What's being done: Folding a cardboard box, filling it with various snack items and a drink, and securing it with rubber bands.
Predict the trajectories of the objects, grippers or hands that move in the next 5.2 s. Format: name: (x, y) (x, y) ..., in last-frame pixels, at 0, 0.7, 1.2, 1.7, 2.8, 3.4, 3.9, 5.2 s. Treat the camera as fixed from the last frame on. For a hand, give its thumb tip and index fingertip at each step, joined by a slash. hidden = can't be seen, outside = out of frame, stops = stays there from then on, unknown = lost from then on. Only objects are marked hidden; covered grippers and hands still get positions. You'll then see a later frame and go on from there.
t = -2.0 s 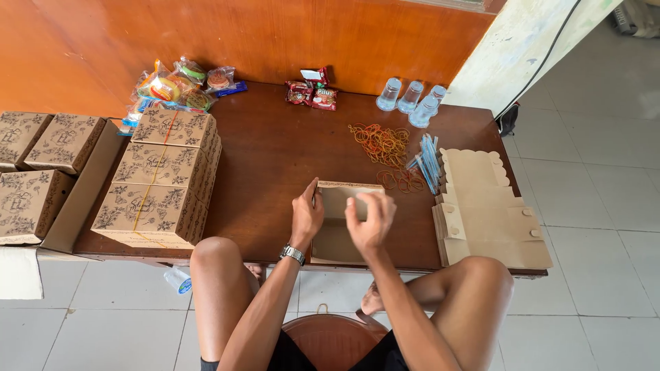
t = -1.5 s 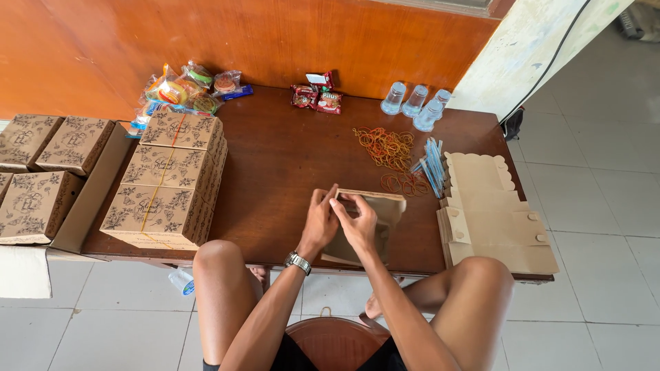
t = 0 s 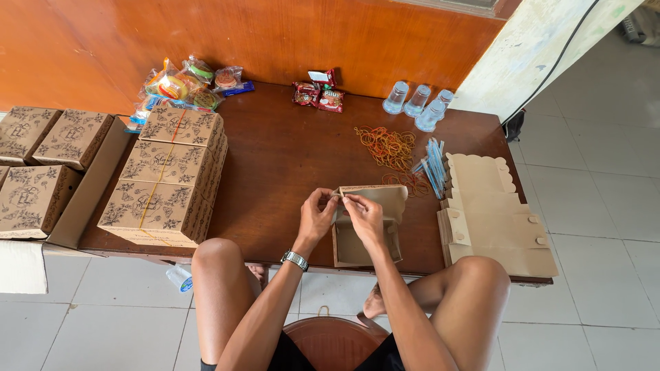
brown cardboard snack box with scalloped lid: (369, 225) (371, 226) (370, 224) (371, 225) (373, 223) (372, 222) (372, 220) (349, 213)
left hand: (335, 199)/(336, 197) (338, 201)/(341, 197) (343, 201)/(343, 190) (345, 201)/(343, 191) (345, 201)/(344, 194) (344, 202)/(344, 193) (347, 205)/(345, 191) (322, 187)/(320, 179)
right hand: (344, 200)/(342, 195) (342, 203)/(344, 196) (350, 199)/(349, 194) (351, 199)/(351, 194) (351, 201)/(349, 196) (344, 198)/(343, 194) (348, 196)/(345, 194) (378, 198)/(388, 184)

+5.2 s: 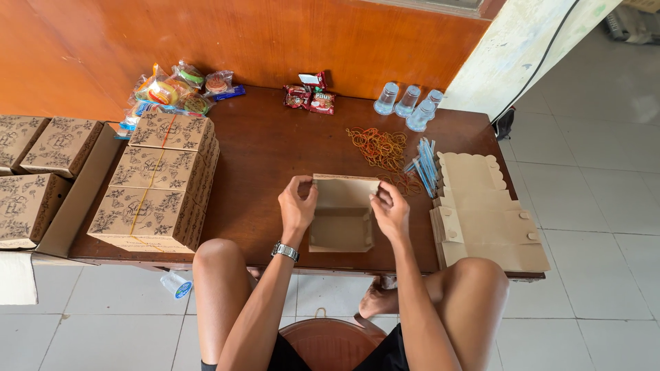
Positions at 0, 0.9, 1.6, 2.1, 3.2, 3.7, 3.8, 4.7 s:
brown cardboard snack box with scalloped lid: (342, 213) (318, 212) (314, 210) (312, 210) (310, 208) (312, 210) (313, 210) (332, 216)
left hand: (314, 188)/(312, 180) (345, 193)/(346, 191) (343, 192)/(350, 195) (346, 196)/(347, 194) (344, 197)/(345, 192) (342, 200)/(350, 192) (341, 204)/(352, 195) (305, 189)/(302, 173)
right hand: (371, 198)/(381, 183) (356, 198)/(356, 193) (352, 197)/(353, 192) (351, 199)/(353, 191) (351, 203)/(346, 192) (349, 198)/(353, 186) (349, 197)/(354, 186) (370, 194)/(369, 183)

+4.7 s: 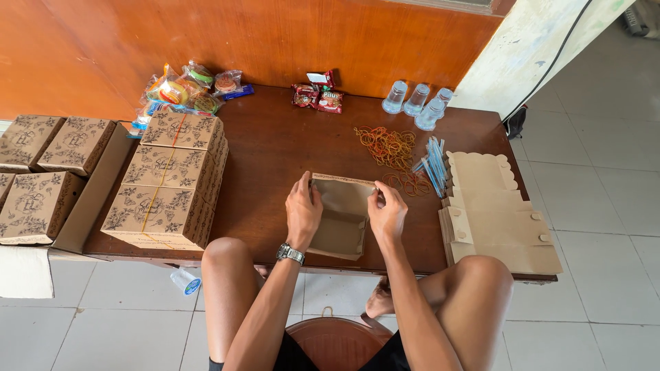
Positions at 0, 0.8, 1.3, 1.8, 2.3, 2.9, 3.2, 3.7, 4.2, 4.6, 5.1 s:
left hand: (312, 188)/(309, 172) (312, 192)/(314, 188) (313, 191)/(314, 186) (314, 192)/(317, 185) (317, 192)/(319, 185) (321, 191)/(318, 171) (323, 192)/(312, 169) (321, 199)/(311, 187) (324, 202)/(312, 189) (327, 203)/(312, 188) (308, 192)/(306, 183)
right hand: (377, 194)/(376, 183) (379, 193)/(380, 194) (380, 192)/(382, 195) (382, 192)/(382, 186) (386, 194)/(386, 195) (383, 193)/(385, 179) (378, 192)/(385, 179) (376, 204)/(378, 200) (371, 206)/(375, 202) (370, 208)/(375, 204) (390, 204)/(382, 205)

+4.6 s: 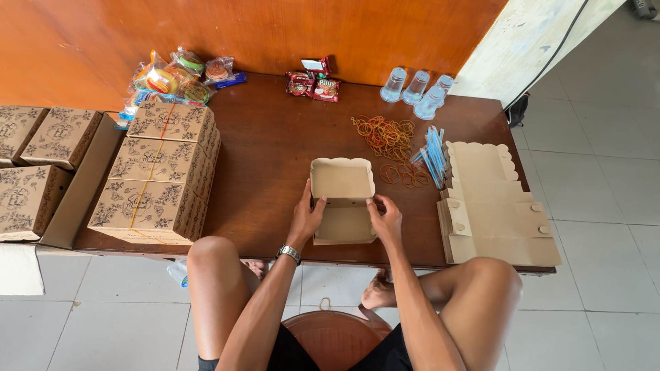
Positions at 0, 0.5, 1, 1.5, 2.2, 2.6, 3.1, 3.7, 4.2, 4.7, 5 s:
round bun in clear and blue wrapper: hidden hidden (197, 98) (197, 98) (255, 123) (302, 149) (346, 186) (358, 193) (351, 204) (334, 209) (335, 210)
left hand: (324, 198)/(309, 181) (304, 186)/(302, 176) (269, 149)/(258, 135) (265, 110)/(231, 115) (276, 130)/(276, 127) (278, 144)/(280, 140) (319, 189)/(314, 176) (351, 199)/(345, 176) (311, 188)/(305, 180) (322, 204)/(315, 188) (326, 207)/(314, 189)
right hand: (368, 201)/(373, 197) (388, 198)/(380, 198) (388, 205)/(384, 204) (384, 206)/(381, 205) (381, 209)/(379, 207) (408, 199)/(404, 198) (352, 201)/(349, 184) (357, 192)/(368, 178) (345, 191)/(364, 198) (333, 198)/(345, 214) (333, 202)/(347, 216)

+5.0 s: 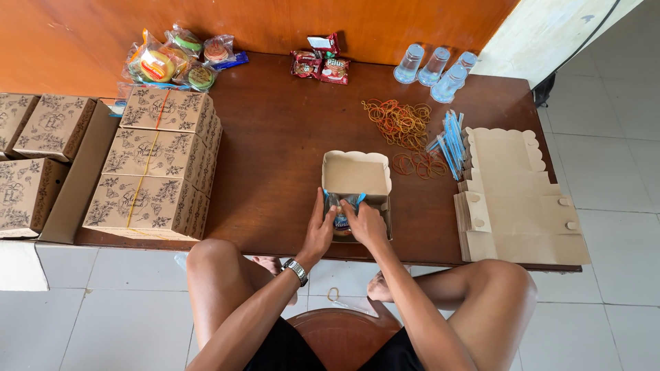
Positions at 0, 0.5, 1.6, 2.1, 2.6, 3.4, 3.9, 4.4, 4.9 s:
round bun in clear and blue wrapper: (342, 216) (343, 221) (340, 217) (337, 215) (341, 215) (342, 211) (341, 216) (344, 199) (345, 201)
left hand: (332, 209)/(319, 188) (330, 214)/(319, 191) (317, 203)/(317, 188) (330, 205)/(321, 188) (332, 208)/(323, 188) (338, 212)/(322, 189) (309, 167)/(299, 158) (317, 122)/(303, 94) (314, 84)/(314, 60)
right hand: (340, 202)/(355, 216) (350, 207)/(362, 202) (345, 213)/(341, 198) (333, 223)/(330, 209) (337, 223)/(343, 197) (337, 222)/(331, 208) (335, 221)/(338, 205) (333, 212)/(337, 198) (335, 208)/(341, 196)

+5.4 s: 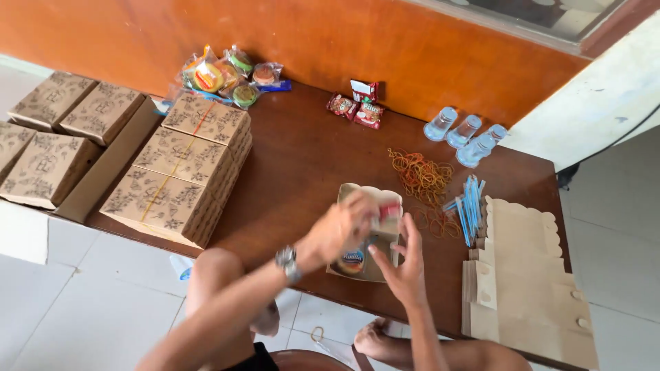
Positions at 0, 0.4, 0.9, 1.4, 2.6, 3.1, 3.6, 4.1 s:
red snack packet: (384, 211) (381, 253) (372, 253) (392, 242) (355, 247) (355, 250) stops
left hand: (364, 221)/(377, 215) (363, 253)/(373, 234) (364, 262)/(372, 237) (336, 217)/(335, 213) (346, 240)/(336, 223) (350, 244)/(334, 221) (349, 242)/(338, 222) (349, 243)/(339, 225)
right hand: (374, 251)/(406, 217) (366, 256)/(389, 241) (364, 266)/(374, 245) (386, 251)/(400, 234) (365, 247)/(365, 241) (366, 246)/(381, 234) (364, 246)/(366, 239) (361, 246)/(366, 248)

